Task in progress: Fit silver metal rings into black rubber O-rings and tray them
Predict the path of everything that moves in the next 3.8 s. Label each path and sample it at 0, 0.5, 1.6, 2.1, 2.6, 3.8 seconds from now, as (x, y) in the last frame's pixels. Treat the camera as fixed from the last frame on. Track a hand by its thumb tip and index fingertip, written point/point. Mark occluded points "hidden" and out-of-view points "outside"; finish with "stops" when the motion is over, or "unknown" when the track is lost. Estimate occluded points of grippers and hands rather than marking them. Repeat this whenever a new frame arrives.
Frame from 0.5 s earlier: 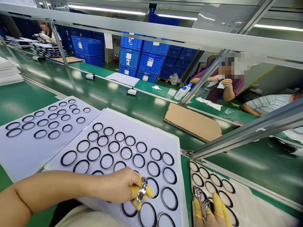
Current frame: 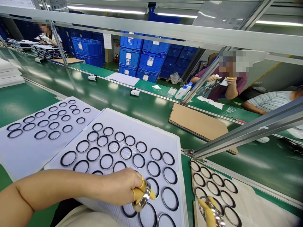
stack of shiny silver metal rings: (143, 197) (157, 201) (158, 200) (155, 205) (150, 204) (160, 216)
left hand: (142, 196)/(142, 212) (141, 199)/(143, 210) (146, 190)/(148, 204) (138, 213)/(136, 215) outside/(125, 216) outside

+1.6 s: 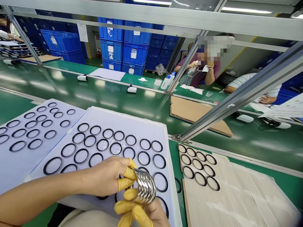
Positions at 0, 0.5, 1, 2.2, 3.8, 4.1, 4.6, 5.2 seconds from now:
stack of shiny silver metal rings: (143, 187) (140, 192) (138, 192) (145, 201) (135, 193) (136, 193) (139, 194) (132, 187)
left hand: (133, 180)/(136, 193) (124, 204)/(123, 206) (119, 222)/(112, 210) outside/(115, 222) (129, 189)/(126, 202) (124, 187)/(121, 201) (122, 196)/(119, 202) (128, 205)/(117, 223)

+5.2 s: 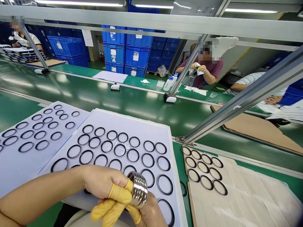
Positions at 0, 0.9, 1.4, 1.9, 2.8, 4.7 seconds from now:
stack of shiny silver metal rings: (138, 189) (140, 200) (137, 191) (143, 197) (144, 205) (147, 197)
left hand: (135, 207)/(123, 225) (140, 196)/(128, 203) (131, 187)/(124, 196) (128, 195)/(123, 203) (141, 203)/(128, 205) (139, 190)/(133, 204)
right hand: (121, 212)/(114, 206) (139, 198)/(132, 171) outside/(127, 187) outside/(115, 205) (141, 199)/(135, 171) (139, 205)/(129, 183)

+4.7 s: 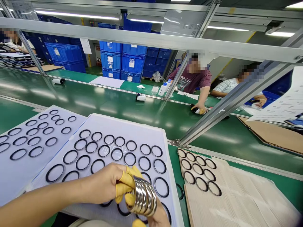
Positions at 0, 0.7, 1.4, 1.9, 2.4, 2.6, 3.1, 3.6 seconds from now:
stack of shiny silver metal rings: (143, 197) (137, 200) (138, 195) (136, 198) (141, 201) (137, 202) (152, 206) (143, 207)
left hand: (136, 190)/(130, 204) (141, 206)/(130, 204) (138, 193)/(130, 199) (139, 192)/(129, 200) (135, 196)/(129, 204) (119, 203)/(122, 212) (128, 199)/(134, 221) (139, 199)/(133, 203)
right hand: (136, 205)/(126, 185) (125, 207)/(120, 213) (135, 222)/(120, 214) unknown

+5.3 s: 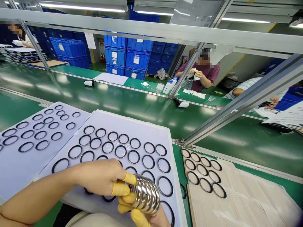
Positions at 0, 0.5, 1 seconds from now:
stack of shiny silver metal rings: (144, 195) (154, 202) (144, 205)
left hand: (128, 193)/(127, 203) (137, 202)/(149, 223) (141, 205)/(131, 202)

